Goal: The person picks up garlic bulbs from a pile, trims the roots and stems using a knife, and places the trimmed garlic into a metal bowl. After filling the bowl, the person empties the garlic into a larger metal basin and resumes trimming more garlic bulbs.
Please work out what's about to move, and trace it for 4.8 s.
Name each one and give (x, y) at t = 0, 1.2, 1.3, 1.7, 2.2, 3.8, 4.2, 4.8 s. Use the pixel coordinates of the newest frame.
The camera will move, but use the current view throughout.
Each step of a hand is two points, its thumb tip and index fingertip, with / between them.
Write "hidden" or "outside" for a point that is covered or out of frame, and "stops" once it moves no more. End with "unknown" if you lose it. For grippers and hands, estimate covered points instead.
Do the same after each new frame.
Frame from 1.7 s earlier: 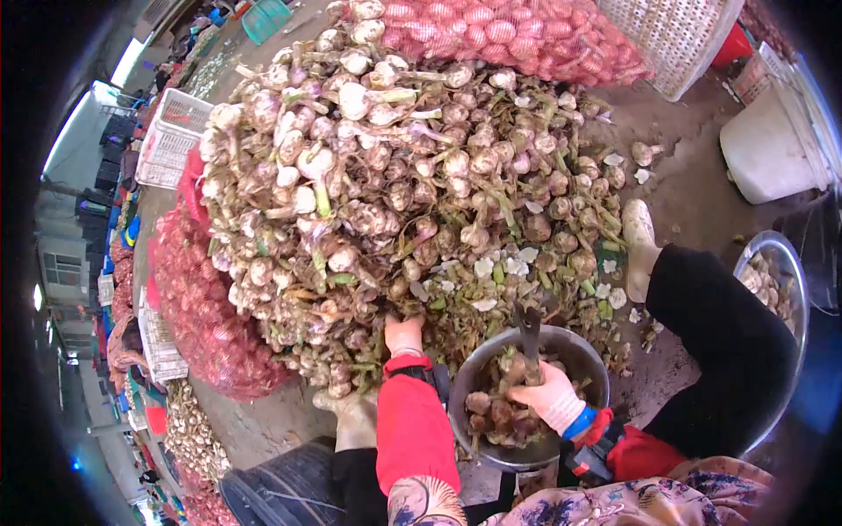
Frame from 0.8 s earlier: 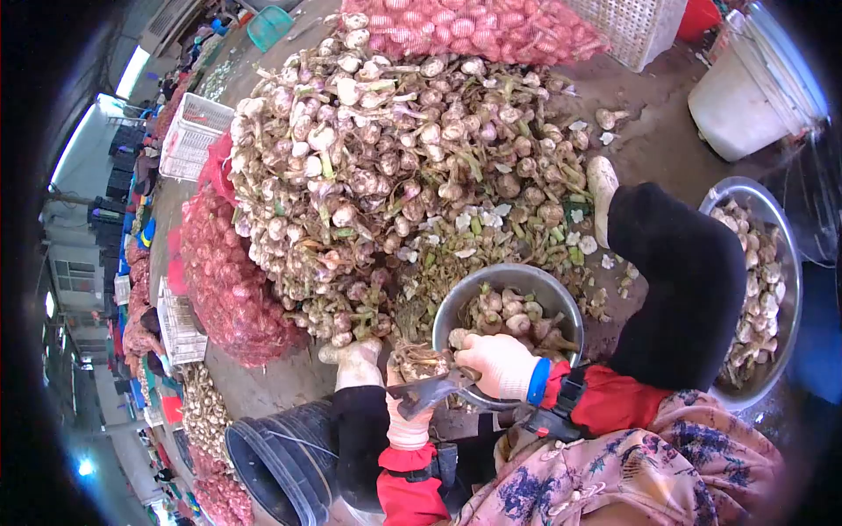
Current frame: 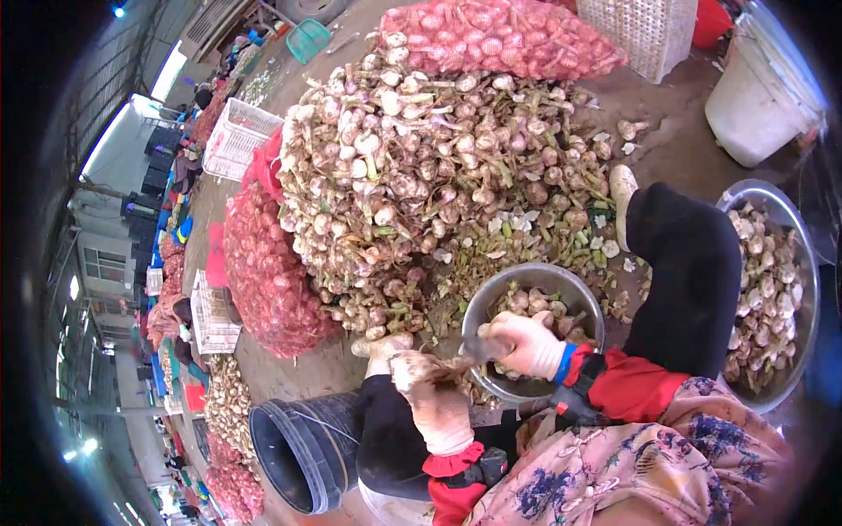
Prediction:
wide-bladed trimming knife: (482, 348) (522, 289) (504, 274) (487, 322) (479, 398) (516, 259) (466, 340) (523, 291)
garlic bulb: hidden (432, 275) (444, 267) (457, 352) (462, 382) hidden hidden hidden
garlic bulb: hidden hidden hidden hidden hidden (411, 284) (463, 315) (445, 391)
left hand: (428, 375)/(420, 358) (427, 280)/(423, 273) (443, 291)/(442, 278) (484, 367)/(455, 333) (481, 390)/(457, 365) (417, 293)/(418, 287) (476, 342)/(461, 306) (475, 390)/(422, 370)
right hand: (498, 351)/(491, 341) (514, 304)/(517, 294) (514, 295)/(515, 282) (485, 344)/(474, 328) (512, 376)/(502, 369) (501, 290)/(503, 281) (503, 333)/(497, 322) (534, 315)/(534, 307)

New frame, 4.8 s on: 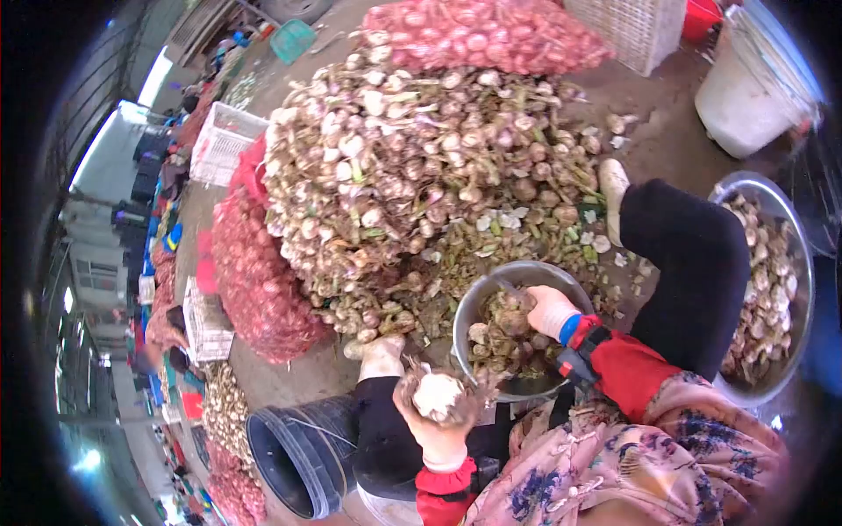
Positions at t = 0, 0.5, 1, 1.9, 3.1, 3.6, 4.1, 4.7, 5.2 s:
wide-bladed trimming knife: (513, 291) (472, 347) (514, 266) (457, 371) (511, 290) (501, 269) (487, 266) (467, 393) (518, 282)
garlic bulb: (437, 396) (425, 360) hidden hidden hidden hidden hidden hidden hidden
garlic bulb: hidden hidden (415, 282) (452, 350) (477, 328) hidden hidden hidden hidden
garlic bulb: hidden hidden hidden hidden hidden (391, 306) (466, 324) (456, 372) (446, 400)
left hand: (467, 394)/(412, 376) (428, 376)/(432, 352) (421, 297)/(408, 291) (468, 361)/(448, 338) (492, 340)/(483, 321) (406, 315)/(394, 315) (469, 349)/(433, 316) (460, 381)/(455, 361) (477, 396)/(427, 374)
right hand: (525, 314)/(525, 306) (496, 350)/(488, 343) (501, 293)/(506, 280) (502, 358)/(491, 348) (521, 303)/(518, 292) (494, 297)/(498, 285) (474, 312)/(468, 300) (509, 378)/(498, 370) (529, 313)/(531, 303)

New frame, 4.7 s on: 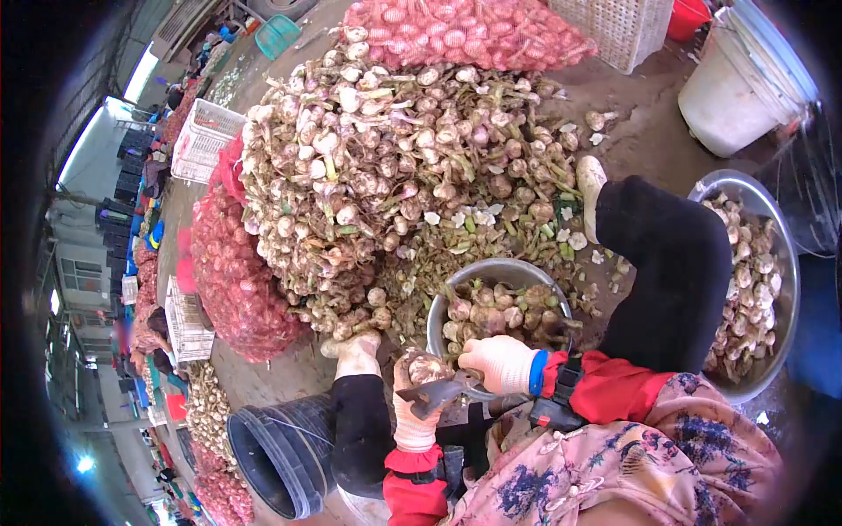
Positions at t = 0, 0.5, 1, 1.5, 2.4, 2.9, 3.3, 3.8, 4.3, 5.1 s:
wide-bladed trimming knife: (438, 392) (491, 279) (457, 349) (486, 259) (460, 294) (437, 396) (488, 304) (435, 359) (483, 273) (448, 300)
garlic bulb: (426, 371) (415, 399) (389, 369) hidden hidden hidden hidden hidden hidden hidden
garlic bulb: hidden hidden (376, 312) (376, 311) (376, 324) (423, 374) (421, 415) (388, 362) hidden hidden
garlic bulb: hidden hidden (375, 296) (375, 296) (375, 296) (375, 296) (375, 296) (375, 296) (375, 296) (415, 298)
left hand: (430, 380)/(425, 359) (447, 395)/(395, 373) (389, 377)/(391, 350) (394, 322)/(378, 315) (388, 334)/(381, 311) (410, 379)/(414, 360) (417, 408)/(403, 385) (378, 376)/(393, 348) (391, 318)/(388, 311) (431, 314)/(409, 285)
right hand: (480, 377)/(470, 368) (502, 311)/(504, 301) (471, 359)/(465, 349) (476, 297)/(477, 281) (454, 327)/(451, 314) (477, 377)/(464, 368) (492, 335)/(486, 321) (470, 349)/(458, 339) (482, 304)/(484, 290) (469, 308)/(467, 300)

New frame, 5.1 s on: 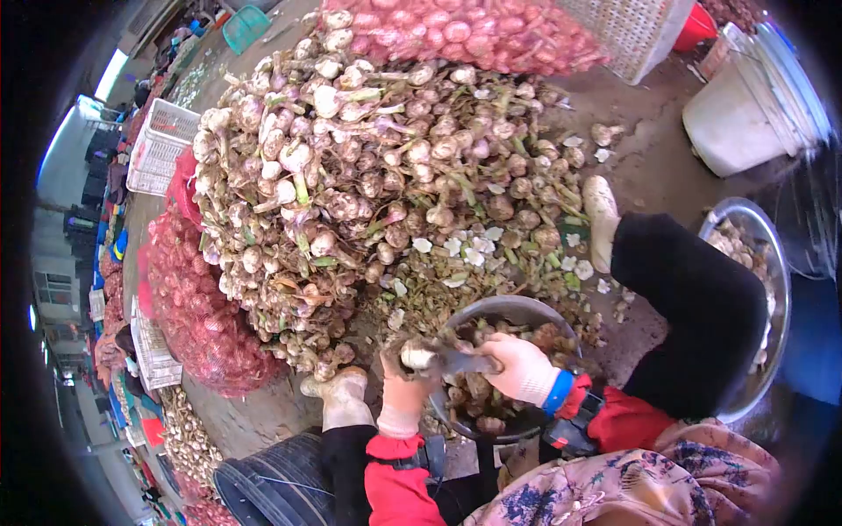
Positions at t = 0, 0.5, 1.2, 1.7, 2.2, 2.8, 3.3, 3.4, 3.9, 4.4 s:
wide-bladed trimming knife: (460, 360) (466, 437) (492, 401) (516, 357) (511, 301) (484, 316) (480, 409) (470, 438) (515, 380) (473, 424)
garlic bulb: (418, 355) (464, 431) (416, 451) (450, 442) hidden hidden hidden hidden hidden hidden
garlic bulb: hidden hidden hidden hidden hidden (402, 334) (453, 419) (453, 422) (474, 466) (435, 446)
left hand: (437, 371)/(409, 340) (499, 445)/(451, 414) (451, 457)/(412, 429) (450, 449)/(446, 419) (380, 352)/(361, 343) (387, 340)/(390, 330) (486, 432)/(450, 397) (483, 437)/(446, 404) (490, 457)/(453, 448) (440, 464)/(436, 432)
right hand: (486, 370)/(483, 360) (508, 417)/(496, 406) (511, 413)/(502, 399) (527, 371)/(522, 357) (503, 348)/(504, 332) (469, 359)/(471, 337) (510, 417)/(499, 401) (515, 426)/(503, 414) (526, 391)/(517, 376) (502, 419)/(497, 411)

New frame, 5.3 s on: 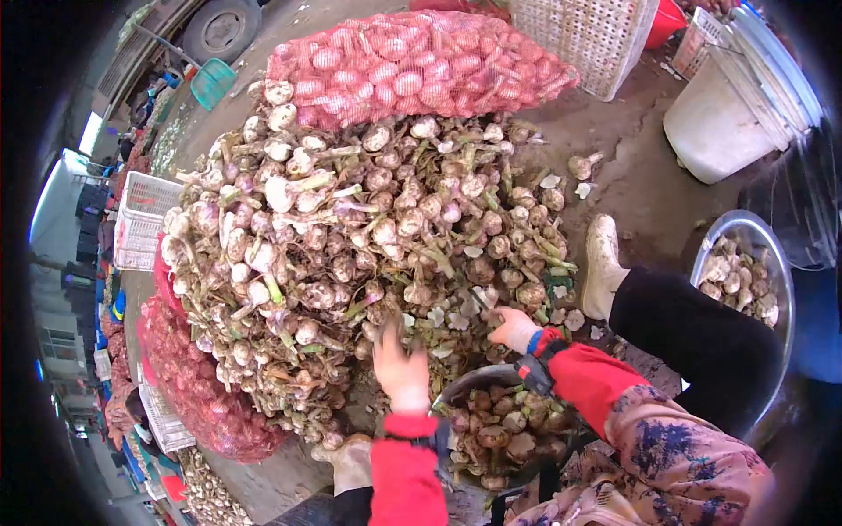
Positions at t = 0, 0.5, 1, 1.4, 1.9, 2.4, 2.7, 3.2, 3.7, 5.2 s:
wide-bladed trimming knife: (484, 309) (528, 401) (514, 506) (511, 515) (552, 430) (517, 494) (511, 473) (583, 338) (524, 391) (819, 341)
small metal bowl: (507, 429) (507, 429) (507, 429) (507, 429) (507, 429) (507, 429) (507, 429) (505, 431) (498, 424) (799, 301)
garlic bulb: hidden (450, 396) (488, 495) (505, 504) (482, 512) (480, 480) (496, 469) (492, 433) hidden hidden
garlic bulb: hidden (613, 347) (613, 347) (613, 347) (613, 347) (613, 347) (613, 347) (613, 340) (520, 399) hidden
left hand: (418, 342)/(396, 320) (448, 401)/(448, 382) (526, 507)/(489, 492) (494, 513)/(504, 491) (508, 520)/(468, 503) (502, 493)/(505, 473) (511, 486)/(515, 465) (481, 461)/(446, 444) (444, 468)/(432, 463) (785, 299)/(791, 286)
right hand: (489, 338)/(492, 317) (519, 445)/(505, 413) (554, 487)/(539, 481) (551, 485)/(542, 482) (558, 440)/(549, 431) (538, 477)/(534, 469) (537, 457)/(532, 449) (605, 360)/(601, 342) (539, 394)/(527, 373) (822, 346)/(827, 344)

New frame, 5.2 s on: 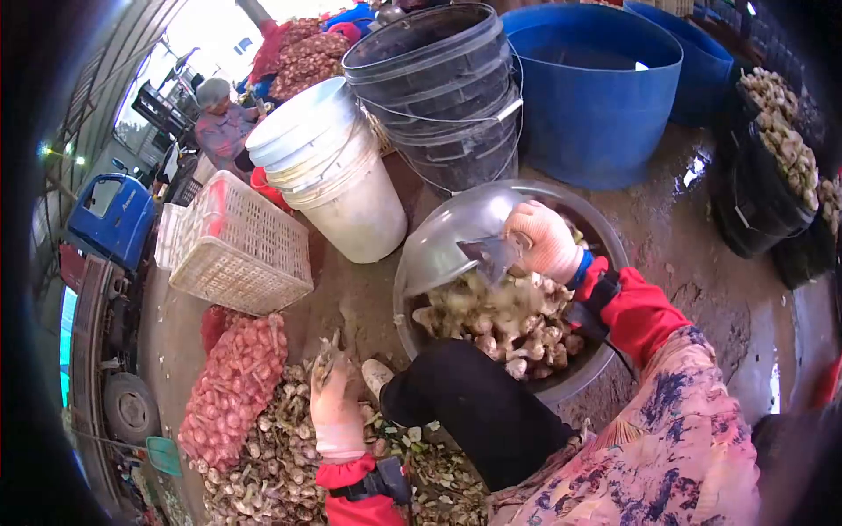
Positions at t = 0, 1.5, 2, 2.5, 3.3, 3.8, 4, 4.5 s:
wide-bladed trimming knife: (492, 254) hidden (486, 296) (322, 469) (382, 488) outside outside (386, 500)
small metal bowl: (471, 243) hidden outside (442, 505) stops

